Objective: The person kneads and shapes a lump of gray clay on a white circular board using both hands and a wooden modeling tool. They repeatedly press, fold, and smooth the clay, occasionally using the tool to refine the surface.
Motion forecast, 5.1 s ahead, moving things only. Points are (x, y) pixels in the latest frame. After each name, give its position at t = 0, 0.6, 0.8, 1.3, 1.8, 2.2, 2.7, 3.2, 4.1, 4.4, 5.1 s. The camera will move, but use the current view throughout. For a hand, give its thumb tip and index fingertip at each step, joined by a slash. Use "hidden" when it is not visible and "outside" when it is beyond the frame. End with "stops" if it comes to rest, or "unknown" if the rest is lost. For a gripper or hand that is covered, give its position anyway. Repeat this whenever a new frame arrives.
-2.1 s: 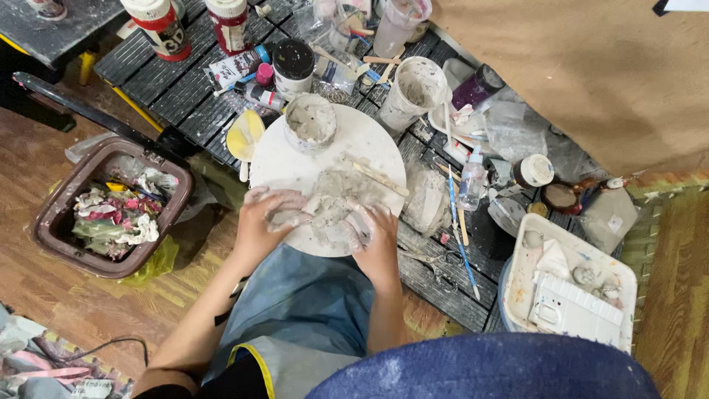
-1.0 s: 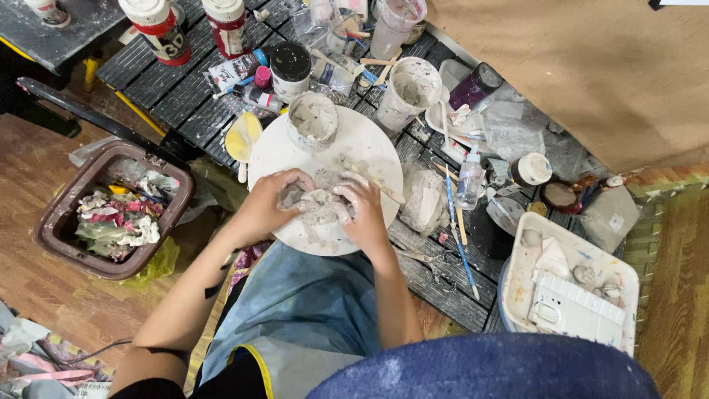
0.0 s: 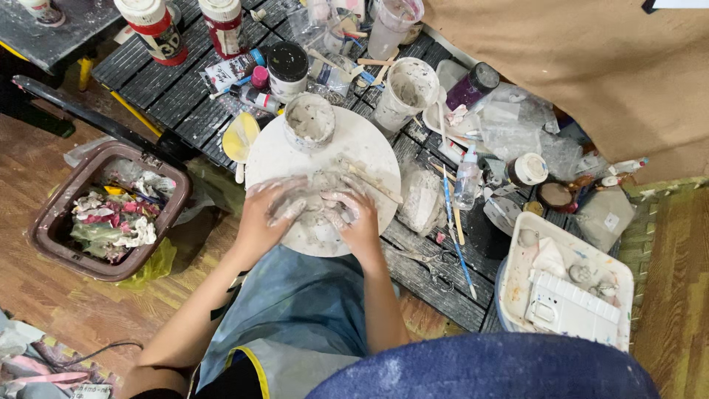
left hand: (303, 208)/(305, 184) (305, 220)/(307, 195) (308, 217)/(307, 197) (306, 218)/(299, 194) (308, 230)/(310, 191) (302, 212)/(302, 187) (293, 231)/(300, 203) (293, 216)/(300, 198) (288, 200)/(306, 170) (303, 209)/(308, 187) (299, 225)/(292, 184)

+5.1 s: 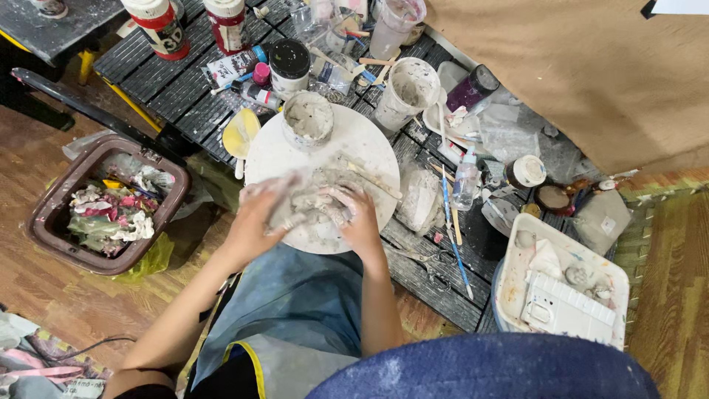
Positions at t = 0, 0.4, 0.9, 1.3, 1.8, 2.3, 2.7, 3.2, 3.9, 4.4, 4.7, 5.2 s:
gray clay lump: (315, 206) (310, 208) (323, 207) (330, 198) (340, 202) (334, 202) (339, 196) (341, 195) (345, 191) (345, 191) (345, 190) (336, 194)
wooden modeling tool: (373, 181) (373, 181) (373, 181) (373, 181) (373, 181) (373, 181) (373, 181) (380, 171) (386, 176) (388, 177) (388, 178) (381, 176)
left hand: (298, 221)/(292, 180) (293, 230)/(298, 192) (301, 214)/(305, 192) (310, 204)/(318, 195) (330, 209)/(333, 199) (316, 252)/(319, 213) (346, 212)/(354, 180) (366, 212)/(359, 188) (362, 204)/(357, 185) (361, 196)/(357, 184) (363, 196)/(359, 188) (326, 181)/(336, 160)
right hand: (326, 207)/(324, 194) (333, 203)/(333, 187) (334, 212)/(337, 179) (334, 227)/(347, 184) (334, 219)/(344, 196) (331, 217)/(349, 186) (393, 191)/(401, 175) (405, 190)/(405, 181) (404, 193)/(406, 187) (405, 194)/(406, 187) (403, 196)/(405, 189) (390, 194)/(393, 186)

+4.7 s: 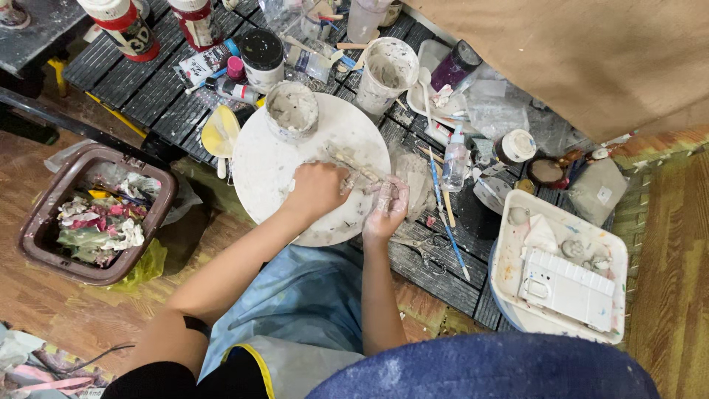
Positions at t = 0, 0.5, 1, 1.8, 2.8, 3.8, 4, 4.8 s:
gray clay lump: (328, 184) (314, 189) (307, 192) (308, 195) (309, 189) (323, 188) (319, 190) (308, 192)
wooden modeling tool: (361, 168) (353, 168) (355, 179) (355, 179) (339, 170) (337, 172) (335, 171) (328, 192)
left hand: (346, 188)/(341, 181) (303, 176)/(311, 154) (252, 170)/(260, 154) (254, 179)/(261, 162) (279, 188)/(275, 164) (333, 199)/(329, 170) (331, 210)/(318, 160) (299, 201)/(301, 176)
right hand: (387, 185)/(389, 178) (373, 185)/(375, 176) (280, 193)/(293, 170) (296, 206)/(308, 159) (347, 175)/(369, 144) (349, 175)/(350, 170) (345, 178)/(346, 170) (326, 188)/(323, 170)

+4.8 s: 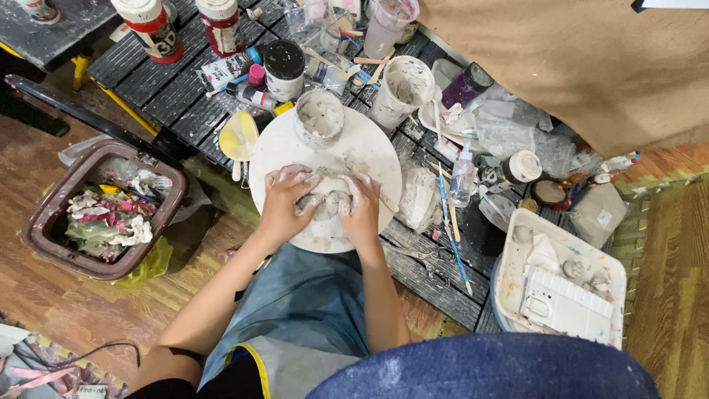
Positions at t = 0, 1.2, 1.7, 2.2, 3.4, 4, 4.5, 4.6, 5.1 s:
gray clay lump: (326, 196) (298, 208) (304, 207) (318, 198) (329, 190) (326, 188) (332, 195) (338, 190) (346, 184)
left hand: (317, 204)/(321, 180) (285, 213)/(279, 182) (268, 186)/(268, 158) (276, 177)/(277, 157) (271, 182)/(281, 164) (281, 178)/(283, 155) (348, 213)/(346, 180) (350, 208)/(346, 174) (338, 203)/(334, 158)
right hand: (343, 194)/(342, 176) (312, 171)/(318, 191) (326, 200)/(340, 169) (302, 198)/(311, 182) (311, 195)/(335, 166) (306, 203)/(335, 156) (385, 210)/(392, 203) (392, 209)/(394, 203) (392, 220)/(389, 215)

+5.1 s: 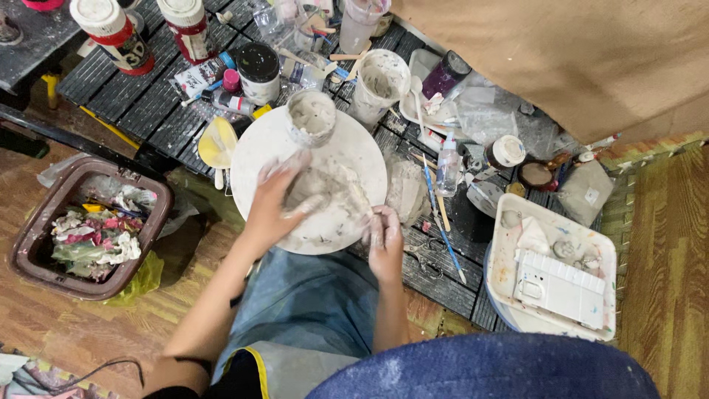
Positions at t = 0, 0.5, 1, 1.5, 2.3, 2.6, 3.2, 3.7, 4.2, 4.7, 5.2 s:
gray clay lump: (311, 190) (307, 194) (307, 194) (307, 194) (329, 184) (327, 185) (310, 201) (305, 205) (302, 192) (300, 183) (307, 185)
wooden modeling tool: (360, 194) (321, 206) (313, 211) (318, 226) (394, 201) (393, 203) (360, 199) (353, 213) (348, 187) (335, 183) (344, 185)
left hand: (317, 204)/(308, 159) (325, 224)/(335, 207) (314, 210)/(322, 197) (274, 171)/(274, 161) (336, 205)/(324, 168) (333, 203)/(327, 180) (291, 231)/(288, 196) (275, 214)/(279, 190) (321, 219)/(284, 163) (313, 195)/(304, 158) (316, 212)/(308, 153)
right hand: (376, 216)/(372, 211) (341, 233)/(339, 230) (336, 240)/(336, 235) (341, 251)/(342, 245) (397, 230)/(397, 225) (397, 231)/(396, 225) (380, 223)/(379, 218) (371, 226)/(375, 222) (364, 202)/(366, 193) (352, 195)/(357, 186) (352, 196)/(358, 187)

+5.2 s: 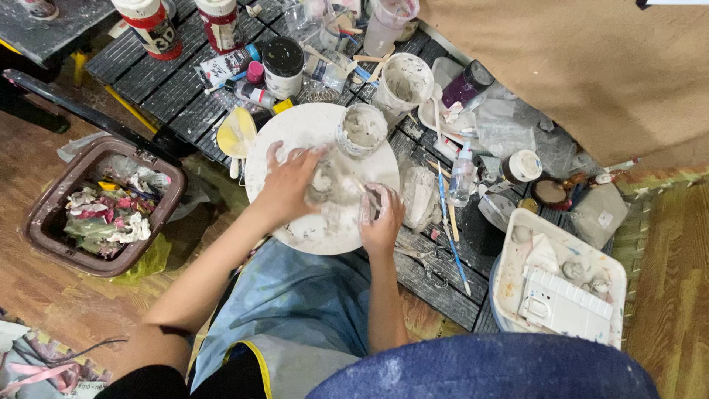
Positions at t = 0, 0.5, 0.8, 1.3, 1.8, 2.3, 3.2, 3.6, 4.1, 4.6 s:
gray clay lump: (321, 181) (299, 183) (292, 182) (288, 180) (288, 191) (287, 186) (310, 185) (312, 182) (310, 188) (310, 188)
wooden modeling tool: (358, 184) (340, 164) (343, 179) (343, 179) (343, 179) (343, 179) (359, 185) (382, 207) (382, 223) (379, 224)
left hand: (328, 209)/(325, 149) (257, 168)/(259, 143) (250, 173)/(254, 147) (245, 180)/(252, 150) (267, 196)/(255, 167) (271, 193)/(253, 169) (335, 182)/(329, 165) (324, 197)/(332, 164) (303, 224)/(289, 174) (317, 225)/(296, 169)
right hand: (364, 196)/(371, 188) (328, 191)/(335, 168) (279, 168)/(286, 160) (276, 166)/(292, 154) (290, 197)/(300, 168) (280, 183)/(290, 160) (370, 199)/(369, 187) (393, 226)/(396, 213) (394, 240)/(392, 227) (381, 239)/(386, 234)

